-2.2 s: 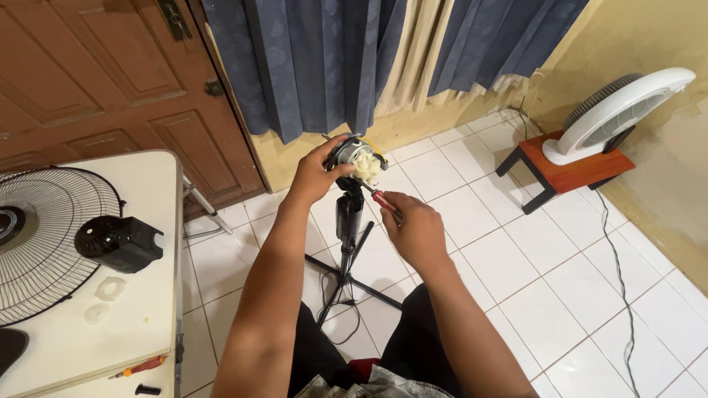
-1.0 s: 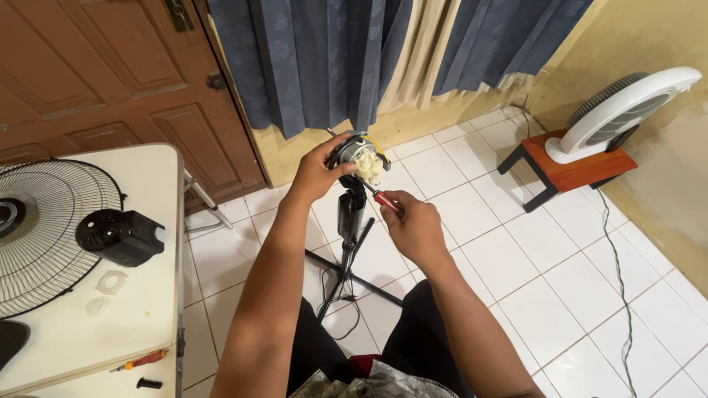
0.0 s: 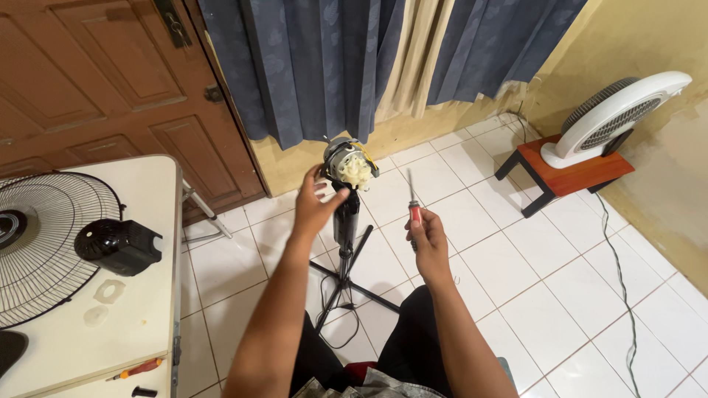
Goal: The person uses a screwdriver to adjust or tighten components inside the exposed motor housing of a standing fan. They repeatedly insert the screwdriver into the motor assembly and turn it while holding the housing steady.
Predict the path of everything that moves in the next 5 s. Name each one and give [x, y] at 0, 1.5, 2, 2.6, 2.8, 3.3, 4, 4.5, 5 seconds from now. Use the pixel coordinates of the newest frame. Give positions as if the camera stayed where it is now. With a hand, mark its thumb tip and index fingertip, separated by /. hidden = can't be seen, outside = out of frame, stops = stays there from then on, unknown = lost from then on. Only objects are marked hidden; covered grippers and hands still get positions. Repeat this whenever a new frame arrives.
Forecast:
red-handled screwdriver: [414, 207] [395, 210] [385, 220] [367, 219] [366, 218] [367, 222] [365, 222] stops
exposed fan motor with cream gearbox: [348, 165] [348, 165] [339, 170] [332, 163] [335, 165] stops
left hand: [347, 192]/[321, 165] [359, 197]/[364, 194] [355, 196]/[358, 201] [348, 187]/[345, 191] [353, 187]/[353, 193] [347, 186]/[352, 190] [351, 193]/[351, 192] [352, 194]/[351, 196] [352, 196]/[349, 199]
right hand: [413, 220]/[412, 211] [385, 218]/[381, 208] [377, 229]/[375, 220] [362, 226]/[363, 221] [362, 224]/[362, 219] [361, 228]/[360, 223] stops

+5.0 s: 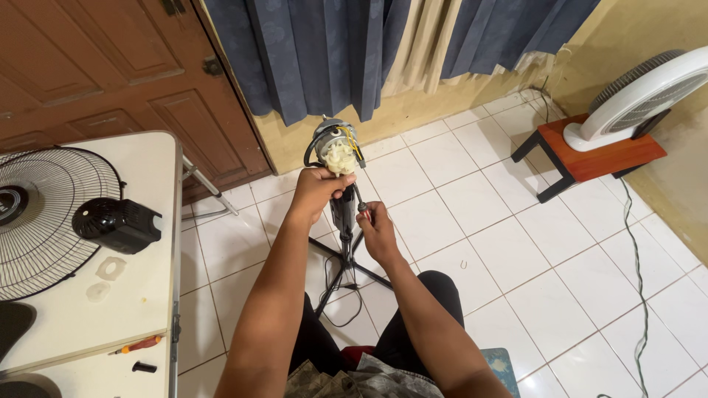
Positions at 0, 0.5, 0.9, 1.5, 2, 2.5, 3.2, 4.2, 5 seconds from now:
red-handled screwdriver: [363, 208] [360, 206] [378, 205] [375, 185] [375, 188] [372, 188] [379, 190] [375, 206] [369, 207]
right hand: [359, 213]/[363, 209] [357, 213]/[357, 208] [364, 208]/[363, 203] [357, 183]/[360, 183] [357, 185]/[361, 180] [355, 186]/[360, 174] [356, 188]/[358, 185] [368, 215]/[369, 206] [364, 215]/[365, 206]

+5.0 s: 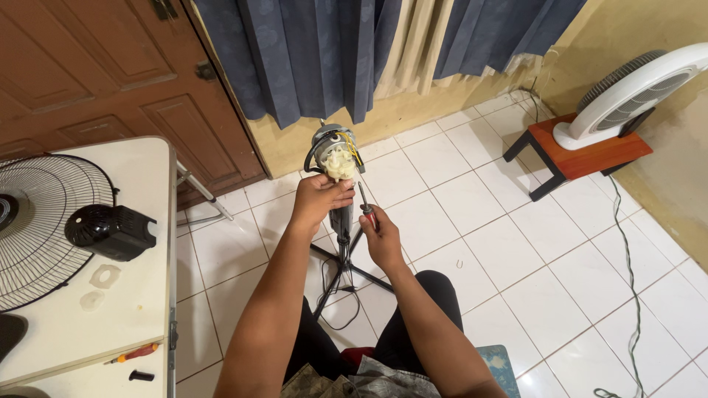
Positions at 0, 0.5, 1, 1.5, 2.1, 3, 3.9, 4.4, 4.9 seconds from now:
red-handled screwdriver: [366, 209] [364, 212] [361, 212] [361, 211] [360, 212] [377, 201] [373, 189] [377, 185] [379, 186]
right hand: [362, 218]/[362, 209] [358, 221]/[359, 214] [356, 219]/[356, 212] [356, 219]/[357, 212] [353, 219]/[353, 210] [364, 203]/[364, 199] [354, 190]/[356, 188] stops

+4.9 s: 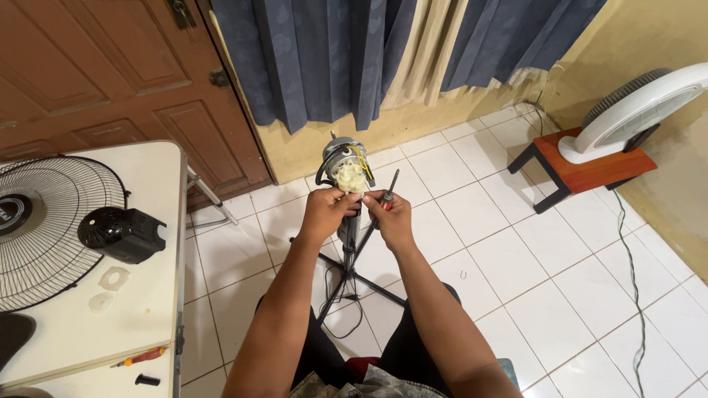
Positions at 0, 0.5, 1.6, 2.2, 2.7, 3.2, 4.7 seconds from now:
red-handled screwdriver: [388, 197] [385, 198] [372, 227] [370, 224] [368, 224] stops
right hand: [365, 199]/[364, 198] [364, 202]/[365, 202] [366, 235]/[366, 226] [364, 233]/[365, 223] stops

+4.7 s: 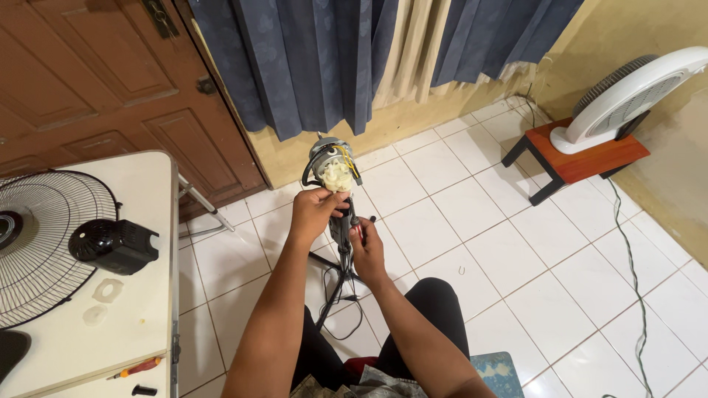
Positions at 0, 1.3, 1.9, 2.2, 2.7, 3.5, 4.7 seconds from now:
right hand: [352, 230]/[353, 223] [354, 224]/[352, 222] [355, 219]/[357, 209] [347, 221]/[344, 216] [348, 225]/[350, 222] [349, 224]/[348, 220] [345, 230]/[351, 229]

